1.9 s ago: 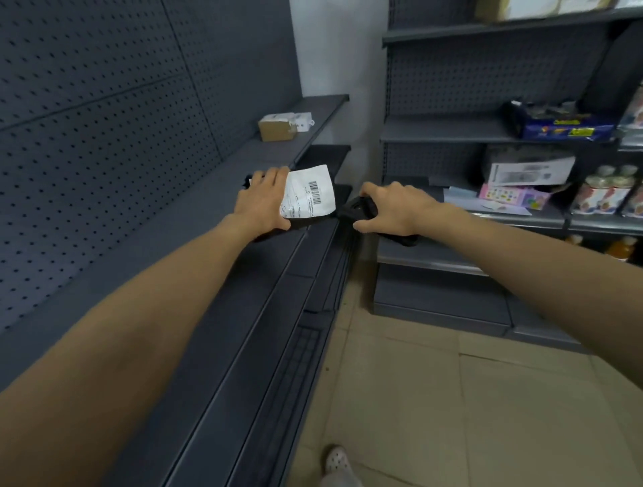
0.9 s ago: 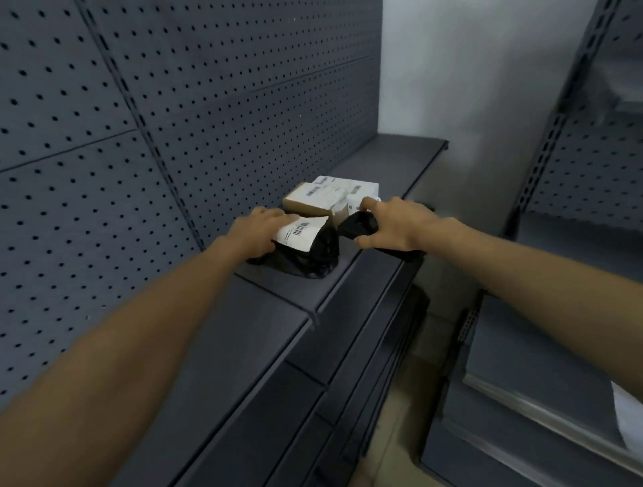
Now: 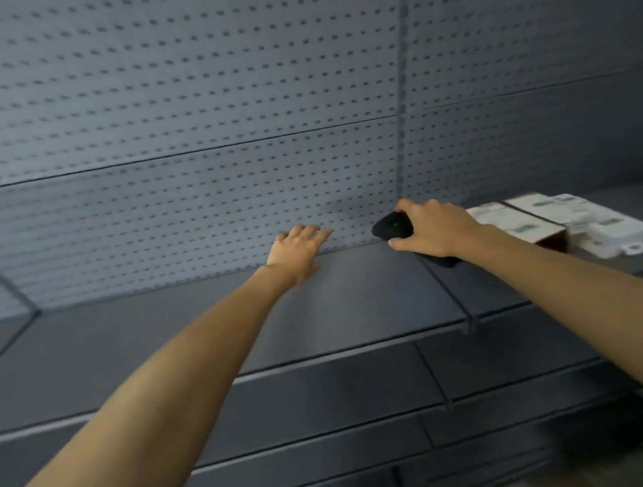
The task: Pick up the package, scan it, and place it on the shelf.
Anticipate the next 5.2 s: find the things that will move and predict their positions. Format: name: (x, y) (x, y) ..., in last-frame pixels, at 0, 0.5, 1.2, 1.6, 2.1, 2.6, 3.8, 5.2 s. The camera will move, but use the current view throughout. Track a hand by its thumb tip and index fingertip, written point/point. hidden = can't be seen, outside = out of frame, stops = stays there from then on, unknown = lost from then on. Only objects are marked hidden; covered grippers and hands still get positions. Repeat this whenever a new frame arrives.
black handheld scanner: (404, 232) outside outside outside outside outside outside outside
left hand: (319, 260)/(328, 225) outside unknown
right hand: (390, 241)/(401, 213) outside outside outside outside outside outside outside

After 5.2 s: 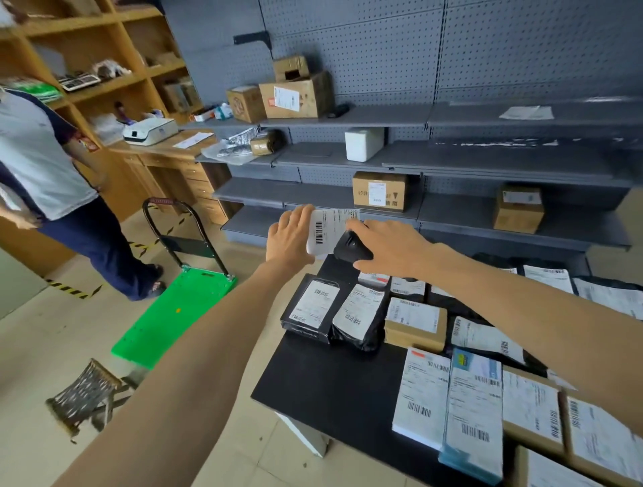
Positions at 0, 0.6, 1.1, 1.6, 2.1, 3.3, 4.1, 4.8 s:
black handheld scanner: (358, 250) (363, 274) (367, 324) outside hidden hidden hidden hidden
small brown cardboard box with white label: (330, 231) (337, 249) (336, 289) (606, 421) hidden hidden hidden hidden
left hand: (314, 262)/(311, 209) (322, 278)/(321, 225) (320, 315)/(319, 257) (542, 429)/(560, 344) unknown
right hand: (355, 257)/(352, 224) (357, 285)/(360, 244) (358, 338)/(363, 287) outside unknown

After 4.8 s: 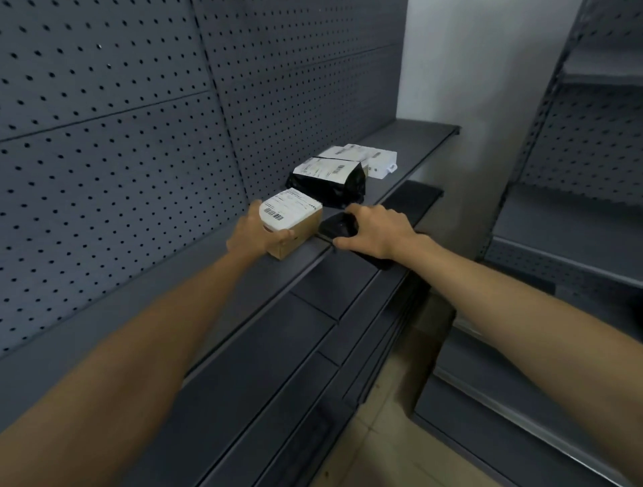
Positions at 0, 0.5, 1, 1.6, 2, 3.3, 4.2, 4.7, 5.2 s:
black handheld scanner: (348, 233) (343, 201) (243, 262) outside hidden hidden hidden hidden hidden
small brown cardboard box with white label: (291, 221) (321, 183) (320, 189) hidden hidden hidden hidden hidden hidden
left hand: (297, 232)/(267, 209) (312, 208)/(280, 190) (164, 309)/(118, 289) unknown
right hand: (334, 237)/(347, 209) (337, 207)/(336, 186) (242, 272)/(225, 248) outside unknown

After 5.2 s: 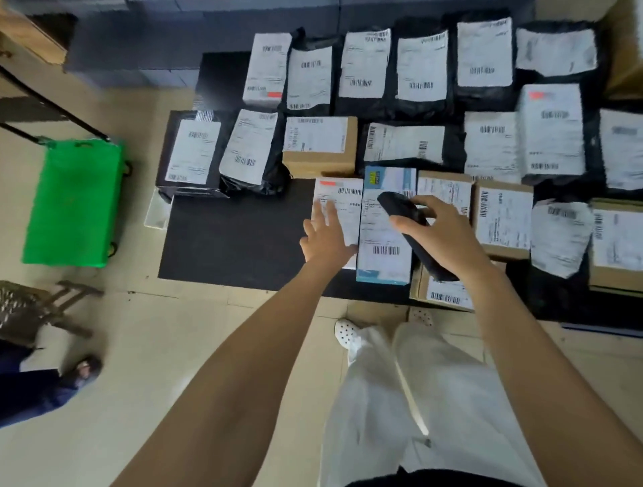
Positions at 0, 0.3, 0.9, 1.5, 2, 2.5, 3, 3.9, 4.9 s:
black handheld scanner: (413, 229) (409, 238) (430, 211) (457, 169) (443, 179) (410, 187) (571, 282) outside hidden
white box with red-marked label: (339, 216) (326, 225) (275, 153) (257, 7) (259, 12) (255, 31) (461, 130) outside hidden
left hand: (356, 247)/(328, 203) (336, 271)/(309, 211) (250, 214)/(227, 133) (219, 109)/outside (216, 106)/outside (206, 109)/outside (396, 171)/(436, 75) outside unknown
right hand: (390, 216)/(406, 199) (386, 225)/(399, 208) (401, 189)/(392, 178) (427, 109)/(416, 136) (412, 129)/(403, 156) (378, 126)/(370, 145) (546, 271)/(606, 249) unknown

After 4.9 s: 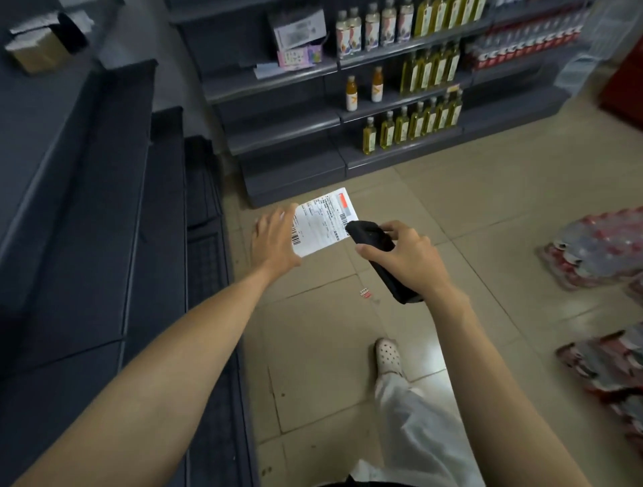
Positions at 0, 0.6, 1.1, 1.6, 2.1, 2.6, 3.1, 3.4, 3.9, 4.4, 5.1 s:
black handheld scanner: (381, 256) (284, 116) (209, 78) (181, 75) (173, 79) (168, 82) (171, 81) (172, 77) (173, 94) (215, 158) (338, 365)
white box with red-marked label: (320, 222) (235, 125) (176, 97) (150, 99) (141, 105) (126, 97) (125, 79) (126, 83) (126, 83) hidden hidden
left hand: (299, 263)/(295, 209) (233, 150)/(215, 124) (174, 120)/(154, 94) (160, 118)/(132, 105) (157, 113)/(127, 114) (144, 97)/(123, 104) (145, 91)/(134, 90) (156, 101)/(146, 101) (171, 138)/(149, 138) (258, 217)/(235, 230) (466, 434)/outside
right hand: (358, 244)/(376, 226) (268, 111)/(274, 106) (194, 72)/(203, 68) (168, 74)/(173, 72) (164, 78)/(165, 78) (161, 82)/(162, 79) (161, 81)/(166, 78) (166, 78)/(164, 74) (176, 94)/(153, 93) (229, 153)/(186, 166) (363, 356)/(336, 419)

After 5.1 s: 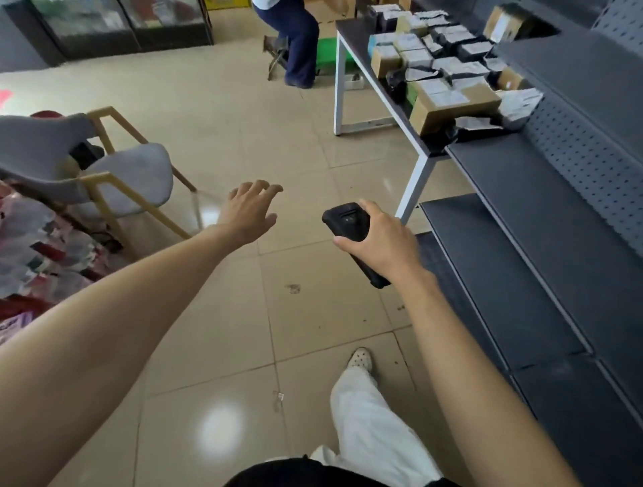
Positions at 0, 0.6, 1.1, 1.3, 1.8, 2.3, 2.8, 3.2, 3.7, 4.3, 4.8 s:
black handheld scanner: (355, 238) (374, 105) (369, 32) (374, 29) (399, 12) (408, 24) (403, 12) outside outside outside outside
long blue and white box: (382, 41) (382, 41) (382, 41) (382, 41) (382, 41) (382, 41) (392, 24) outside outside outside outside
left hand: (273, 215)/(278, 187) (314, 111)/(317, 94) (323, 40)/(329, 29) (335, 38)/(341, 28) (360, 21)/(369, 14) (389, 44)/(399, 34) (377, 37)/(398, 12) outside outside outside outside
right hand: (335, 237)/(359, 203) (361, 100)/(374, 88) (358, 26)/(374, 20) (363, 21)/(379, 20) (390, 6)/(404, 10) (401, 16)/(419, 23) (398, 4)/(412, 12) outside outside outside outside

